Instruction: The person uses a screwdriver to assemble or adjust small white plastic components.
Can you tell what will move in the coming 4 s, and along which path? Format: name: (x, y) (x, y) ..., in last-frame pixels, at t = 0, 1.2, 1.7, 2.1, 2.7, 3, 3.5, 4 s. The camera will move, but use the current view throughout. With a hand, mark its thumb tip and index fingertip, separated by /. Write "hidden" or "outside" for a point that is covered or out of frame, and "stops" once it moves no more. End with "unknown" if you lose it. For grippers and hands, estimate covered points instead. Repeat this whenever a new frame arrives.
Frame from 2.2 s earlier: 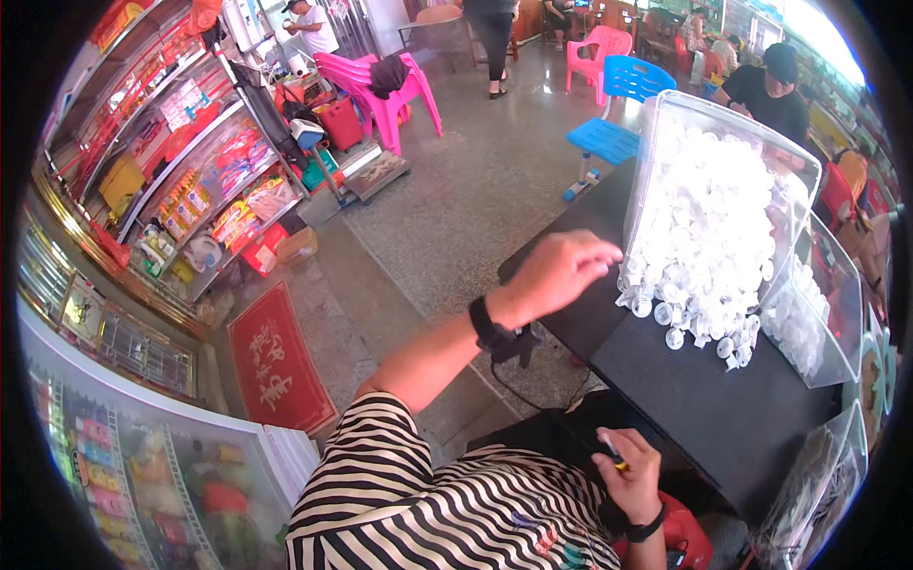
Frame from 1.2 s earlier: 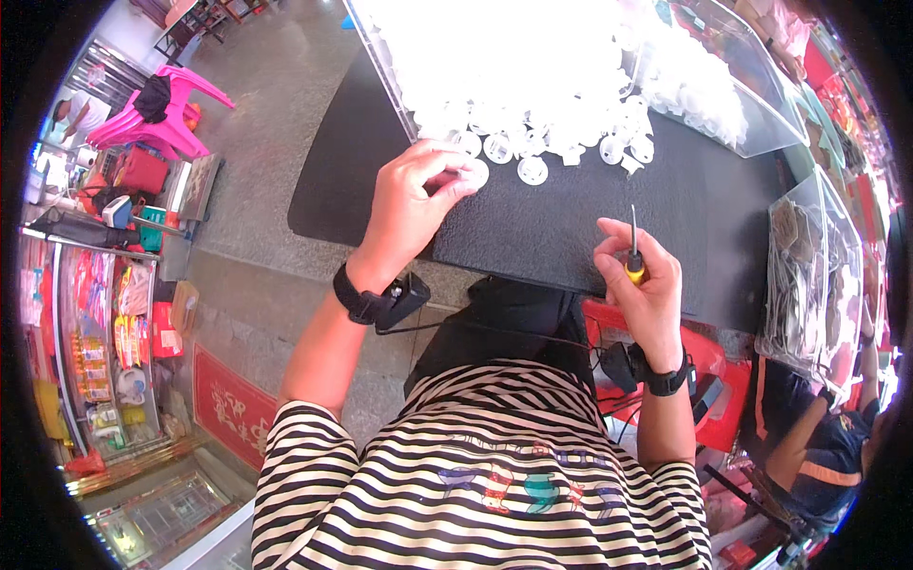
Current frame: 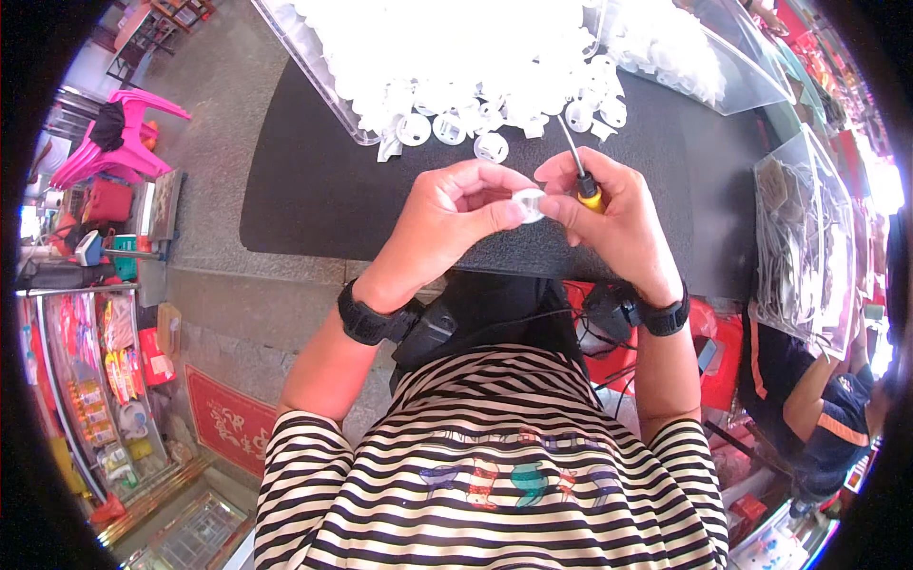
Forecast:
yellow and black screwdriver: (586, 184) (583, 195) (565, 218) (561, 221) (556, 219) (559, 222) (567, 220) (543, 213)
small round white plastic component: (528, 205) (510, 178) (509, 177) (508, 178) (511, 184) (516, 189) (516, 191) (525, 205)
left hand: (522, 215)/(529, 188) (508, 195)/(510, 159) (508, 197)/(508, 160) (509, 201)/(508, 162) (511, 204)/(516, 166) (516, 208)/(523, 174) (515, 206)/(522, 169) (524, 222)/(533, 193)
right hand: (542, 207)/(543, 196) (572, 215)/(569, 166) (567, 240)/(553, 190) (566, 240)/(548, 194) (565, 243)/(547, 195) (570, 243)/(549, 199) (583, 240)/(555, 197) (584, 247)/(551, 207)

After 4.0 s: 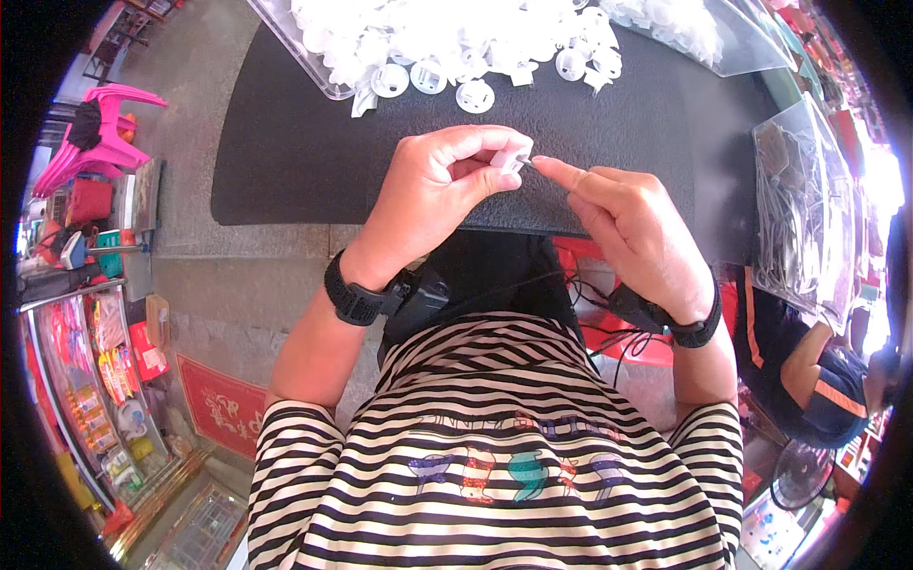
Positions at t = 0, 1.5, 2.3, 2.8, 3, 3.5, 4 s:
yellow and black screwdriver: (534, 165) (527, 169) (527, 171) (518, 178) (536, 172) (523, 171) (585, 206)
right hand: (580, 203)/(542, 158) (584, 219)/(542, 169) (583, 221)/(546, 172) (578, 224)/(538, 174) (582, 230)/(551, 176) (578, 221)/(543, 173) (583, 225)/(559, 174)

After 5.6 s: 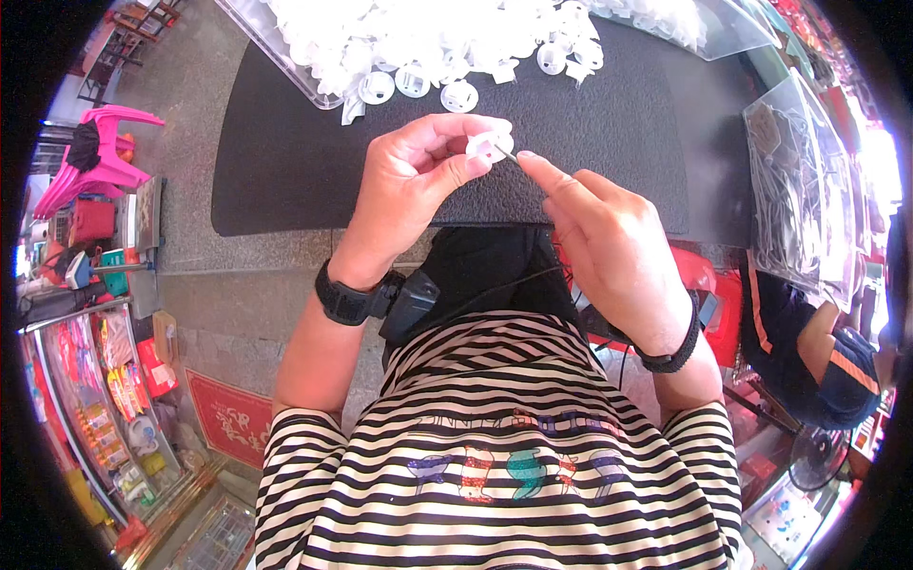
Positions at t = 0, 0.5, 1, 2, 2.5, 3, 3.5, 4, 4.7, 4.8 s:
yellow and black screwdriver: (512, 158) (512, 159) (583, 143) (594, 66) (550, 176) (571, 132) (568, 138) (531, 144) stops
small round white plastic component: (578, 71) (578, 71) (578, 71) (580, 63) (515, 148) (519, 149) (510, 142) stops
left hand: (486, 157)/(494, 125) (492, 162)/(501, 130) (498, 168)/(506, 136) (496, 173)/(508, 130) (515, 169)/(521, 126) (514, 166)/(518, 129) (508, 162)/(511, 126) (503, 152)/(507, 119) stops
right hand: (562, 208)/(534, 158) (565, 210)/(533, 163) (555, 171)/(552, 121) (584, 80)/(589, 63) (551, 182)/(533, 156) (533, 153)/(537, 142) (537, 155)/(536, 131) (572, 190)/(549, 143) stops

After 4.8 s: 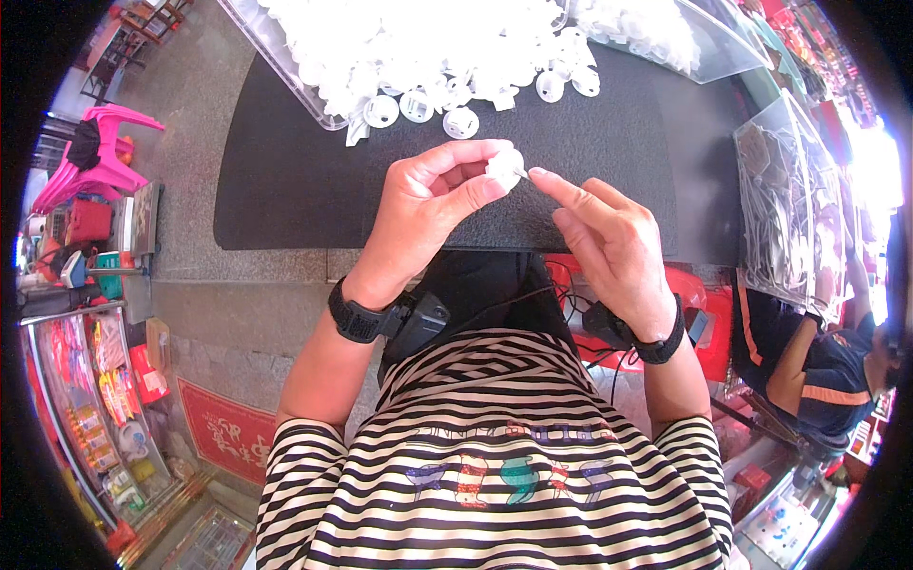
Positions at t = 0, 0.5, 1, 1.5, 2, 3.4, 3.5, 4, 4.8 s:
small round white plastic component: (504, 168) (504, 167) (505, 167) (506, 170) (506, 172) (508, 176) (510, 176) (515, 184) (509, 177)
left hand: (501, 182)/(506, 147) (499, 182)/(505, 148) (496, 185)/(503, 150) (501, 185)/(508, 154) (504, 189)/(508, 154) (506, 193)/(512, 156) (507, 193)/(513, 157) (504, 199)/(517, 167) (506, 193)/(514, 158)
right hand: (564, 219)/(541, 175) (559, 219)/(536, 174) (560, 219)/(536, 174) (564, 223)/(541, 179) (564, 221)/(540, 180) (573, 222)/(542, 181) (573, 224)/(542, 180) (577, 225)/(543, 184) (584, 216)/(547, 178)

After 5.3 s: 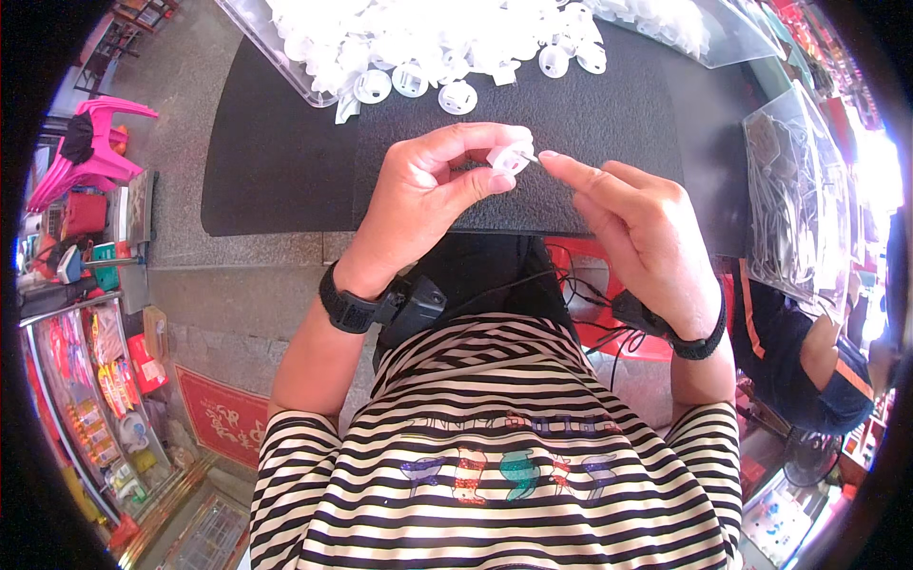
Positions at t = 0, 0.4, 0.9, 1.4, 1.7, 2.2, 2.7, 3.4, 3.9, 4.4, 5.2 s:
yellow and black screwdriver: (532, 158) (527, 163) (524, 166) (537, 167) (526, 171) (521, 173) (506, 164) (521, 173) (527, 165) (520, 171) (573, 201)
right hand: (588, 205)/(551, 160) (583, 208)/(549, 168) (586, 212)/(547, 171) (592, 214)/(562, 166) (583, 215)/(548, 171) (582, 222)/(537, 173) (569, 211)/(527, 165) (581, 218)/(544, 174) (581, 213)/(547, 167) (580, 219)/(543, 173) (580, 216)/(553, 167)

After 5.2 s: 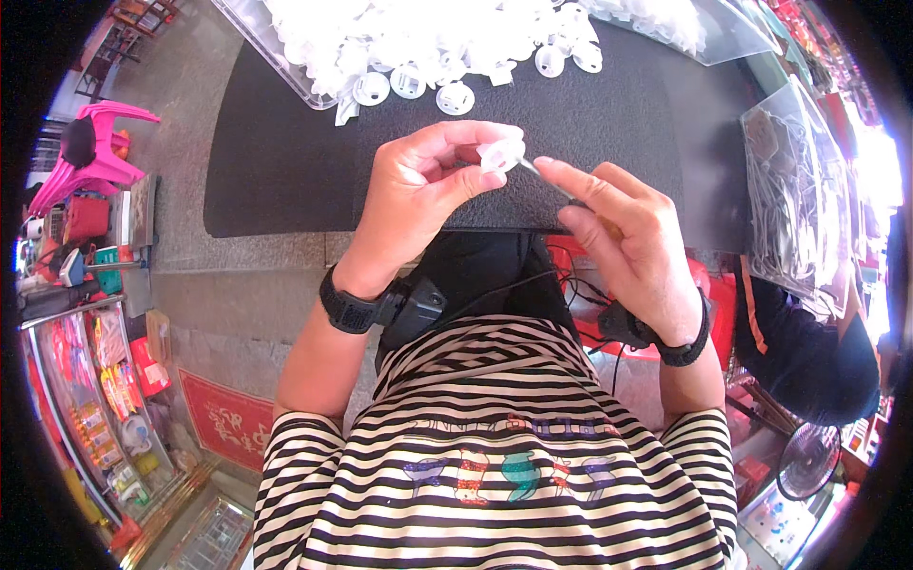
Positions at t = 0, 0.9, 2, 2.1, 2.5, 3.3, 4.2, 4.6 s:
yellow and black screwdriver: (571, 198) (518, 155) (520, 159) (518, 157) (515, 167) (590, 136) (569, 131) (566, 144)
small round white plastic component: (501, 154) (503, 155) (506, 159) (504, 157) (502, 155) (556, 149) hidden hidden
left hand: (502, 173)/(507, 129) (499, 174)/(506, 134) (505, 179)/(514, 139) (505, 178)/(512, 137) (504, 181)/(505, 135) (547, 173)/(557, 133) (454, 120)/(456, 96) (454, 123)/(458, 103)
right hand: (578, 213)/(550, 164) (570, 196)/(537, 155) (577, 198)/(541, 160) (578, 199)/(543, 158) (582, 210)/(540, 164) (562, 152)/(550, 109) (542, 143)/(532, 110) (532, 159)/(524, 124)

